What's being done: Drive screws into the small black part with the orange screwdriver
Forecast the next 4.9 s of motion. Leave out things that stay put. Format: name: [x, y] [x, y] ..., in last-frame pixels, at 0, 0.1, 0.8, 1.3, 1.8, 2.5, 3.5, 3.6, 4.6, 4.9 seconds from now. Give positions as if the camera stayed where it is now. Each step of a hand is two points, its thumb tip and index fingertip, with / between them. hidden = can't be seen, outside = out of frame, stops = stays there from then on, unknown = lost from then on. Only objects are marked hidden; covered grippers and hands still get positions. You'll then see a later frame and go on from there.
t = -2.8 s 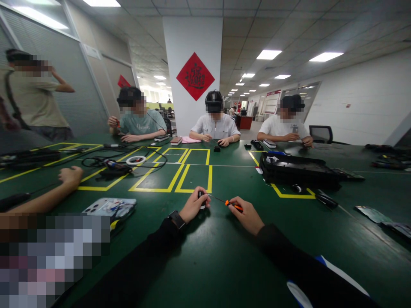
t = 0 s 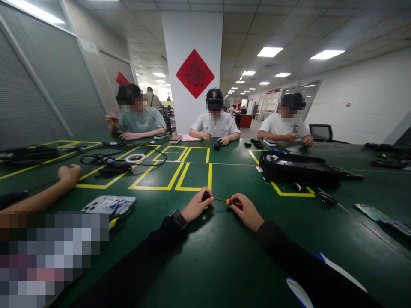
small black part: [206, 197] [205, 197] [205, 196] [205, 193] [206, 192] [206, 194] [204, 193] [204, 193] [210, 193] [221, 195]
left hand: [213, 198]/[213, 197] [213, 198]/[213, 197] [213, 198]/[213, 197] [213, 194]/[212, 193] [213, 193]/[212, 191] [213, 197]/[212, 193] [212, 194]/[211, 193] [212, 196]/[211, 195] [212, 190]/[215, 185] [222, 192]/[226, 187]
right hand: [232, 205]/[230, 202] [233, 203]/[230, 201] [233, 202]/[229, 202] [230, 202]/[229, 197] [230, 195]/[227, 197] [232, 200]/[228, 198] [235, 200]/[231, 198] [236, 199]/[233, 198] [224, 209]/[223, 198] [223, 206]/[221, 192]

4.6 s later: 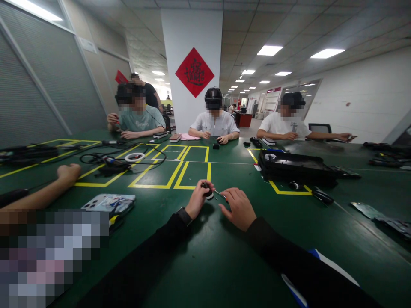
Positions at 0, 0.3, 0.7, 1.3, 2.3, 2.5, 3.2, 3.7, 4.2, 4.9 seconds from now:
small black part: [207, 191] [217, 193] [232, 189] [239, 181] [284, 190] [285, 191] [306, 193] [311, 194] stops
left hand: [210, 188]/[213, 183] [220, 189]/[224, 185] [221, 198]/[218, 194] [223, 198]/[220, 198] [224, 195]/[226, 195] [224, 196]/[226, 196] [226, 196]/[231, 195] [231, 197]/[232, 197] [225, 191]/[228, 192] [224, 191]/[226, 191]
right hand: [222, 206]/[221, 196] [221, 203]/[219, 189] [235, 194]/[234, 185] [242, 187]/[242, 179] [283, 193]/[281, 186] [281, 194]/[280, 186] [307, 196]/[308, 189] [240, 200]/[238, 196] [246, 192]/[244, 191] [322, 198]/[321, 195]

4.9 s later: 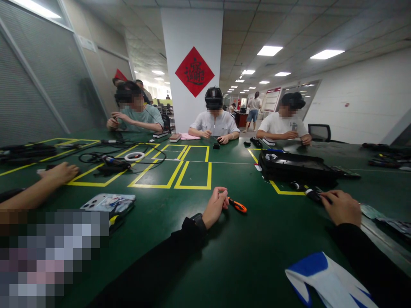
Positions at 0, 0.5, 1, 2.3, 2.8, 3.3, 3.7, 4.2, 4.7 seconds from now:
orange-handled screwdriver: [236, 204] [236, 204] [236, 204] [236, 204] [234, 201] stops
bunch of small black parts: [322, 196] [321, 195] [324, 195] [235, 182] [174, 194] [193, 186] stops
small black part: hidden hidden hidden hidden hidden [189, 192] [189, 192] [193, 193] [197, 194]
left hand: [226, 191]/[227, 191] [226, 191]/[227, 191] [225, 191]/[228, 191] [246, 230]/[251, 213] unknown
right hand: [323, 198]/[323, 195] [323, 199]/[322, 196] [324, 194]/[328, 189] [234, 185]/[232, 181] [176, 198]/[175, 190] [193, 175]/[191, 169] [234, 199]/[231, 192] [235, 204]/[234, 201] [235, 203]/[235, 201]

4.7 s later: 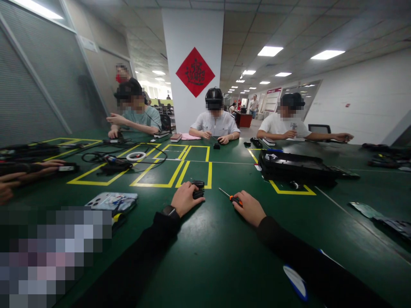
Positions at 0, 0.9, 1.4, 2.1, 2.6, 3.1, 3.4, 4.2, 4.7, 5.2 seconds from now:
small black part: [198, 193] [210, 190] [208, 188] [209, 191] stops
left hand: [204, 199]/[199, 192] [218, 189]/[216, 190] [215, 190]/[212, 183] [215, 193]/[215, 188] stops

